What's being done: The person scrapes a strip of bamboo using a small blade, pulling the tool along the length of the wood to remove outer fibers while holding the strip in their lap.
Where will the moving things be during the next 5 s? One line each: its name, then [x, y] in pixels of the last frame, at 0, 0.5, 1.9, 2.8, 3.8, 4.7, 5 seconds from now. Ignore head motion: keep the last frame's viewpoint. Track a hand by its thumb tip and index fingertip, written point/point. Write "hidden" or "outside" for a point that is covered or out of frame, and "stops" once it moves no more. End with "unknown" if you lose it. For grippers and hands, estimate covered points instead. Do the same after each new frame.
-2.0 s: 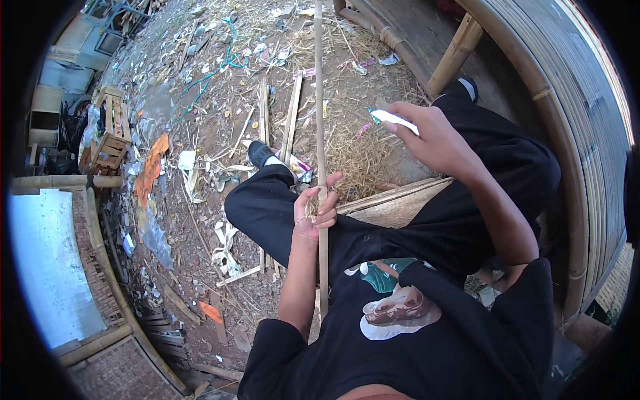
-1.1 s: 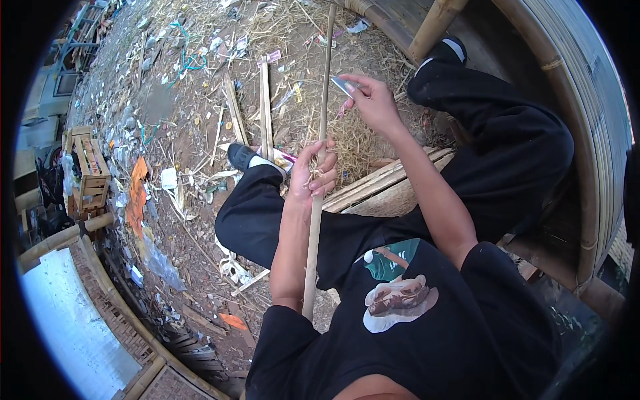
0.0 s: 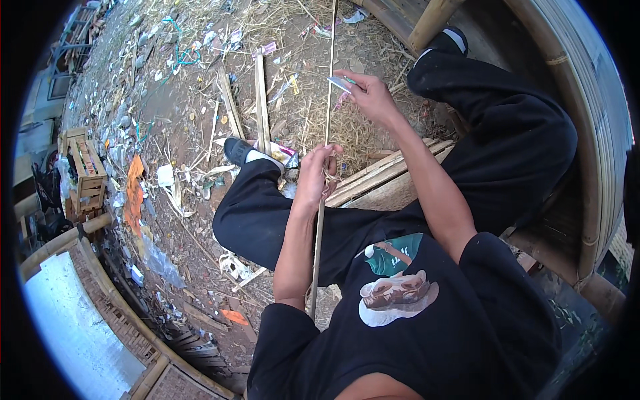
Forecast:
small blade: [340, 84] [332, 88] [341, 65] [324, 85] [325, 76] [318, 98] [326, 97]
left hand: [327, 144]/[341, 149] [326, 142]/[338, 147] [339, 146]/[338, 149] [329, 145]/[324, 143] stops
right hand: [345, 85]/[335, 76] [341, 82]/[346, 83] [348, 64]/[351, 63] [332, 83]/[335, 81] [332, 70]/[336, 68] [325, 96]/[330, 94] [321, 97]/[328, 91]

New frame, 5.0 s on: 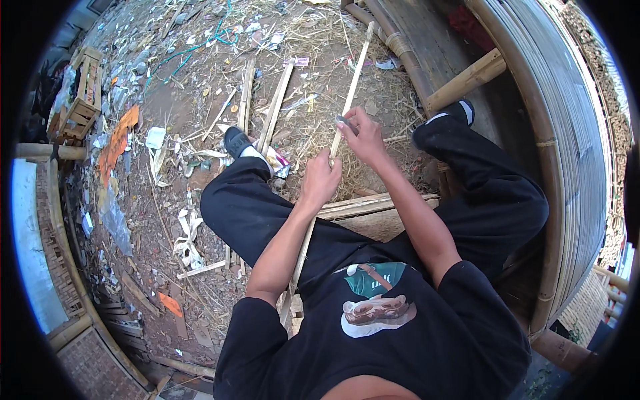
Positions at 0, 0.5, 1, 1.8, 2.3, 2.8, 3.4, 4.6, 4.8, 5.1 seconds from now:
small blade: [345, 122] [332, 135] [374, 122] [356, 97] [347, 100] [336, 104] [334, 116] [336, 101] [341, 107] [339, 121]
left hand: [337, 155]/[331, 157] [333, 151]/[327, 153] [336, 144]/[327, 143] [352, 159]/[349, 149] [345, 160]/[340, 143] [340, 152]/[330, 132] [343, 152]/[335, 136] [350, 148]/[335, 139] stops
right hand: [342, 120]/[349, 117] [332, 131]/[337, 131] [366, 123]/[376, 116] [362, 97]/[354, 84] [357, 96]/[345, 86] [346, 103]/[332, 91] [346, 115]/[331, 102] [345, 99]/[332, 89] [351, 108]/[338, 97] [349, 120]/[334, 107]

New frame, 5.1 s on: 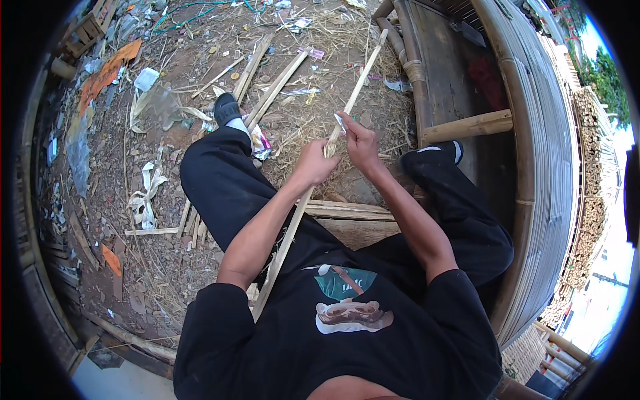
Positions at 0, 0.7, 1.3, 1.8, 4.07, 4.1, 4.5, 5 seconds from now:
long bamboo strip: [327, 155] [327, 148] [325, 155] [327, 153] [323, 148] [323, 148] [316, 150] [321, 142]
small blade: [340, 122] [345, 101] [336, 120] [342, 123] [329, 121] [330, 121] [325, 122] [340, 107]
left hand: [340, 155]/[328, 143] [340, 146]/[328, 143] [338, 152]/[326, 144] [338, 154]/[327, 144] [331, 150]/[325, 141] [331, 150]/[326, 142] [328, 142]/[326, 137] [340, 139]/[333, 134]
right hand: [349, 125]/[341, 108] [352, 107]/[344, 88] [344, 123]/[336, 106] [338, 119]/[336, 108] [336, 125]/[326, 110] [336, 124]/[326, 109] [331, 124]/[323, 109] [343, 109]/[342, 96]

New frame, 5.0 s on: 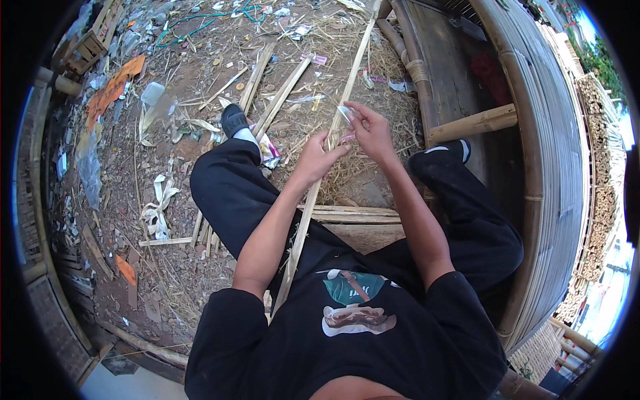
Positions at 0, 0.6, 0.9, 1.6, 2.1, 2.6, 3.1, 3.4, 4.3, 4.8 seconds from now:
long bamboo strip: [328, 148] [333, 139] [337, 149] [340, 150] [342, 156] [340, 153] [338, 152] [335, 151] stops
small blade: [345, 113] [360, 109] [366, 95] [363, 80] [359, 112] [351, 113] [359, 103] [351, 111] [338, 126] [334, 134]
left hand: [346, 145]/[340, 140] [341, 131]/[342, 142] [347, 143]/[346, 149] [350, 142]/[345, 148] [350, 152]/[345, 148] [349, 148]/[344, 148] [350, 146]/[340, 152] [344, 144]/[334, 149] [343, 149]/[333, 150] [341, 149]/[332, 151]
right hand: [348, 114]/[346, 102] [360, 106]/[357, 99] [369, 98]/[363, 84] [370, 80]/[361, 70] [364, 115]/[352, 103] [360, 116]/[350, 104] [361, 112]/[352, 101] [356, 115]/[345, 103] [352, 119]/[339, 107] [347, 128]/[334, 116]

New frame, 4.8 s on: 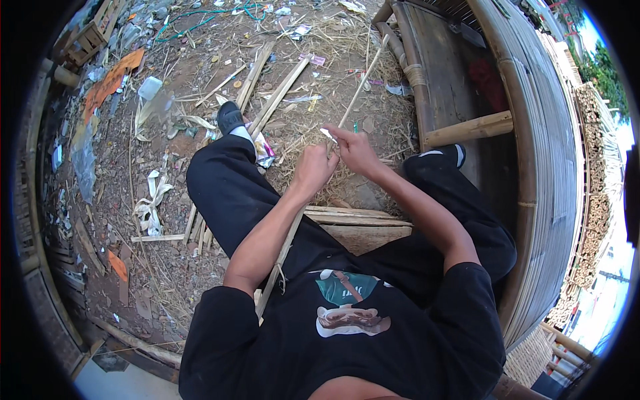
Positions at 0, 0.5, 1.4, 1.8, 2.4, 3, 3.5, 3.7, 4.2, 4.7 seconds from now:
long bamboo strip: [326, 155] [325, 152] [311, 164] [310, 179] [318, 183] [319, 187] [314, 182] [312, 182] [309, 179] [304, 177]
small blade: [329, 135] [332, 122] [337, 102] [335, 114] [344, 105] [346, 111] [332, 118] [319, 135] [305, 164] [295, 141]
left hand: [335, 151]/[327, 152] [337, 149]/[330, 152] [327, 176]/[314, 169] [314, 182]/[307, 193] [322, 186]/[313, 192] [321, 187]/[314, 193] [317, 184]/[309, 191] [316, 184]/[308, 190] [313, 182]/[305, 187] [308, 181]/[302, 187]
right hand: [342, 129]/[329, 117] [340, 124]/[331, 114] [342, 102]/[332, 89] [345, 117]/[329, 100] [354, 108]/[341, 92] [354, 115]/[340, 100] [338, 119]/[328, 105] [325, 136]/[319, 122] [312, 163]/[302, 148] [320, 153]/[301, 133]

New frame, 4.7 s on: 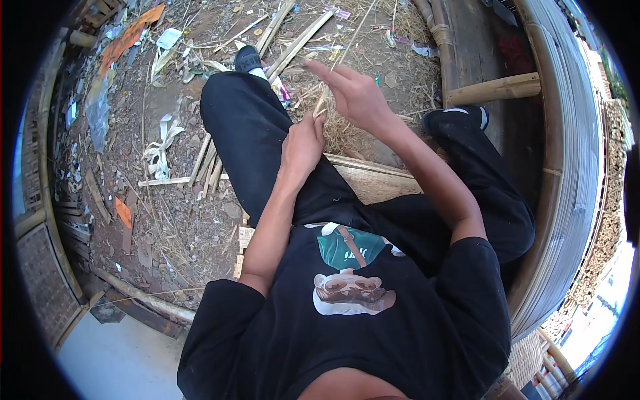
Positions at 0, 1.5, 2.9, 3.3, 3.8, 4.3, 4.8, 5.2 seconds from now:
small blade: [308, 65] [358, 35] [325, 78] [314, 89] [322, 87] [313, 88] [310, 100] [378, 78]
right hand: [334, 81]/[316, 56] [365, 39]/[356, 23] [334, 80]/[320, 64] [326, 93]/[311, 79] [316, 88]/[314, 77] [314, 85]/[314, 84] [307, 99]/[304, 94] [372, 79]/[374, 66]

